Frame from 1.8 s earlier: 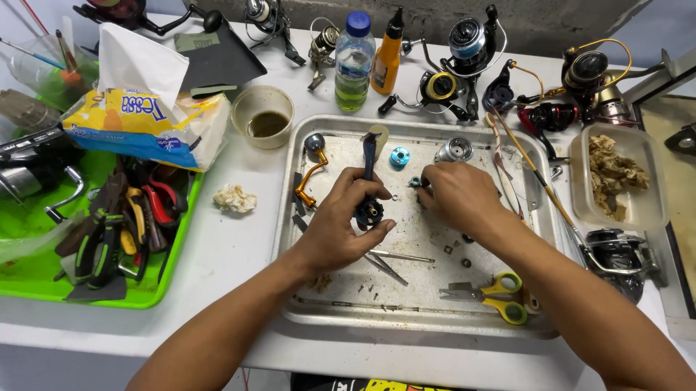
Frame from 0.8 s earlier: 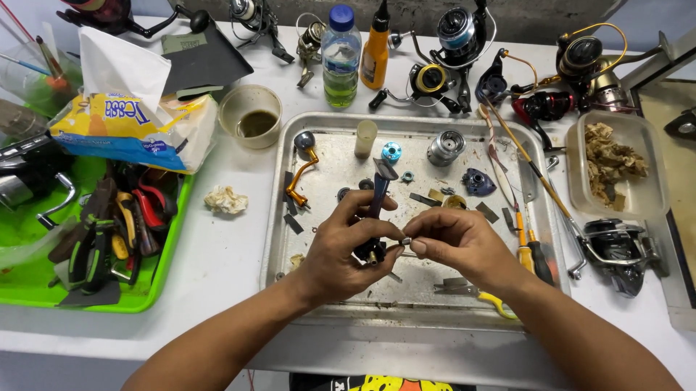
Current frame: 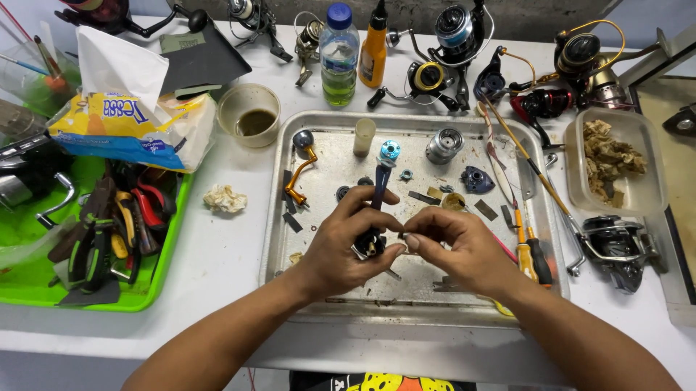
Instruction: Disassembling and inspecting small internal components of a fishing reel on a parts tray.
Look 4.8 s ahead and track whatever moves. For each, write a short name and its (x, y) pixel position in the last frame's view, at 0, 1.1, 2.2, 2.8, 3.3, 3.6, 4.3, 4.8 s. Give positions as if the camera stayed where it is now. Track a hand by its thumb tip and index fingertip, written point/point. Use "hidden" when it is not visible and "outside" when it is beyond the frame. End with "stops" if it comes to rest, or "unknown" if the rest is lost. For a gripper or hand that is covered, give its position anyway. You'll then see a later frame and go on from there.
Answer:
dark blue fishing reel body: (370, 230) (384, 242) (376, 216) (377, 220) (380, 221) (382, 218) stops
small metal bearing sleeve: (401, 236) (425, 215) hidden hidden hidden hidden (403, 239) hidden
left hand: (400, 245)/(400, 229) (376, 270)/(390, 235) (364, 209)/(358, 183) (362, 214)/(352, 191) (366, 210)/(357, 188) (366, 209)/(359, 189) (400, 247)/(407, 234) (374, 211)/(374, 198)
right hand: (409, 241)/(402, 237) (432, 221)/(422, 212) (422, 224)/(418, 216) (419, 238)/(417, 233) (420, 241)/(422, 238) (421, 236)/(422, 236) (405, 243)/(397, 231) (465, 194)/(463, 184)

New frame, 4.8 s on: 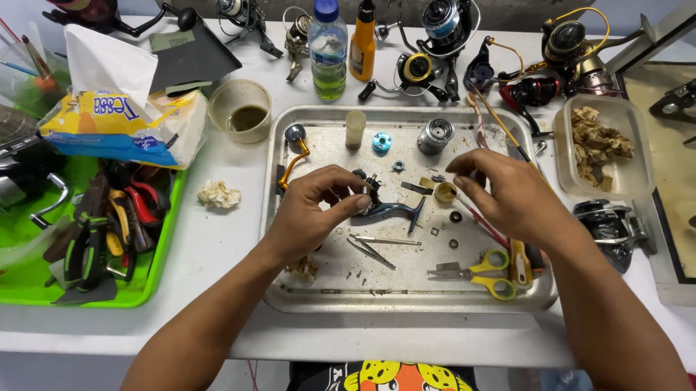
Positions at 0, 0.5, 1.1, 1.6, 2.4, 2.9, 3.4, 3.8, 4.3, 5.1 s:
small metal bearing sleeve: hidden hidden (381, 220) (386, 246) (387, 249) (387, 240) hidden hidden hidden hidden
small dark sandpaper strip: (415, 188) (414, 188) (399, 196) (410, 235) (407, 239) (418, 221) hidden hidden hidden (397, 249)
left hand: (367, 200)/(366, 188) (372, 205)/(374, 190) (381, 224)/(385, 214) (391, 255)/(396, 243) (393, 258)/(396, 244) (391, 253)/(392, 238) (394, 255)/(395, 241) (395, 252)/(397, 241) (396, 253)/(397, 243) (399, 262)/(400, 253)
right hand: (456, 182)/(454, 173) (433, 192)/(432, 182) (414, 201)/(412, 197) (420, 240)/(408, 228) (411, 240)/(404, 241) (427, 235)/(426, 223) (394, 243)/(385, 231) (394, 243)/(394, 232) (396, 246)/(394, 232) (400, 253)/(403, 243)

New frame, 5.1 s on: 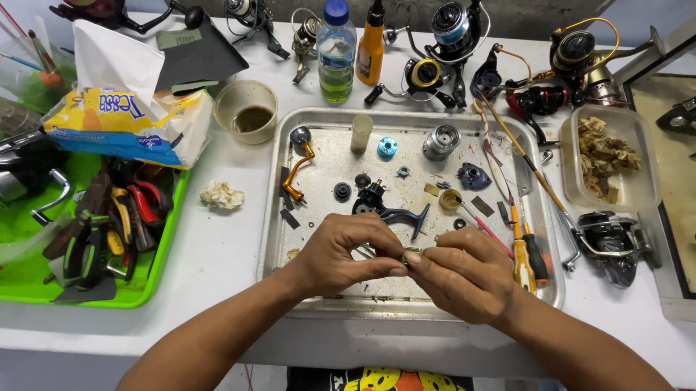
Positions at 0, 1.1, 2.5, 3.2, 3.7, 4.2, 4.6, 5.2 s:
small metal bearing sleeve: hidden (401, 262) hidden (409, 261) (408, 255) (406, 248) (404, 252) (404, 254)
small dark sandpaper strip: (405, 258) (409, 262) (416, 276) (413, 272) (410, 263) (407, 254) (405, 248) hidden
left hand: (406, 271)/(406, 261) (407, 276)/(407, 261) (407, 260)/(411, 254) (408, 261)/(410, 254) (407, 254)/(408, 249) (404, 250)/(408, 240) (402, 254)/(405, 246) (406, 256)/(411, 248)
right hand: (406, 262)/(411, 252) (407, 262)/(412, 257) (405, 264)/(403, 258) (406, 260)/(406, 262) (408, 255)/(407, 259) (410, 240)/(399, 244) (407, 248)/(401, 254) (404, 250)/(407, 260)

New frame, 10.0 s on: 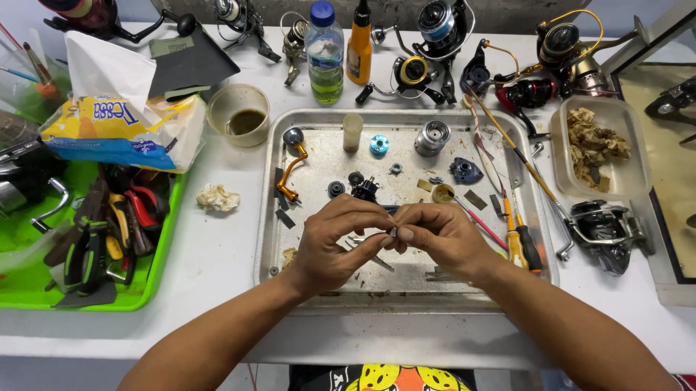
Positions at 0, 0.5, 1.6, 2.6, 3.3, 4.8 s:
small metal bearing sleeve: (394, 232) (392, 238) (388, 231) (395, 254) (390, 248) (381, 248)
small dark sandpaper strip: hidden hidden (400, 220) (399, 251) hidden (411, 247)
left hand: (389, 235)/(394, 225) (395, 240)/(398, 229) (391, 239)/(392, 225) (396, 255)/(400, 242) (392, 249)/(393, 240) (381, 259)/(384, 245)
right hand: (396, 230)/(397, 242) (393, 235)/(396, 242) (405, 225)/(403, 218) (389, 263)/(392, 255) (403, 251)/(395, 253) (394, 267)/(417, 263)

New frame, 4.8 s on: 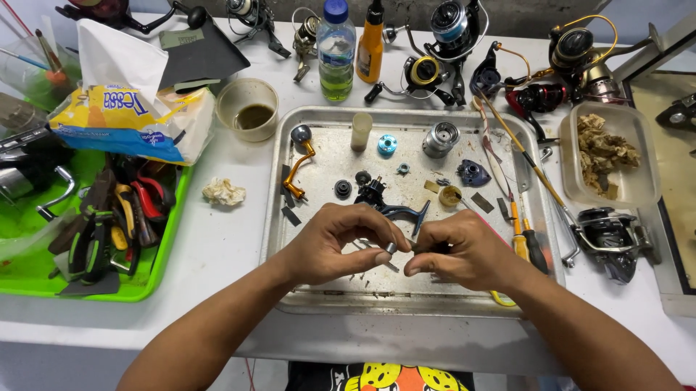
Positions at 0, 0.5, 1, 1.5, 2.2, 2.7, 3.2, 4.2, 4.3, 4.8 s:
small metal bearing sleeve: (390, 249) (380, 235) (392, 254) (391, 259) (394, 247) (396, 246) (393, 242) (397, 245) (392, 250) (396, 241)
small dark sandpaper strip: (420, 249) (407, 223) (424, 214) (426, 201) (410, 227) (400, 244) (398, 243) (401, 245) (401, 244) (400, 240)
left hand: (391, 259)/(394, 245) (383, 243)/(383, 232) (393, 261)/(396, 249) (393, 265)/(395, 257) (394, 251)/(397, 241) (396, 250)/(400, 237) (397, 245)/(399, 237) (400, 247)/(402, 240) (403, 249)/(402, 243) (399, 243)/(399, 235)
right hand: (402, 269)/(425, 264) (420, 224)/(410, 218) (438, 214)/(435, 204) (437, 214)/(420, 182) (419, 239)/(414, 233) (404, 246)/(397, 244) (402, 245)/(394, 244) (401, 246)/(402, 250) (395, 253)/(401, 253) (398, 240)/(399, 248)

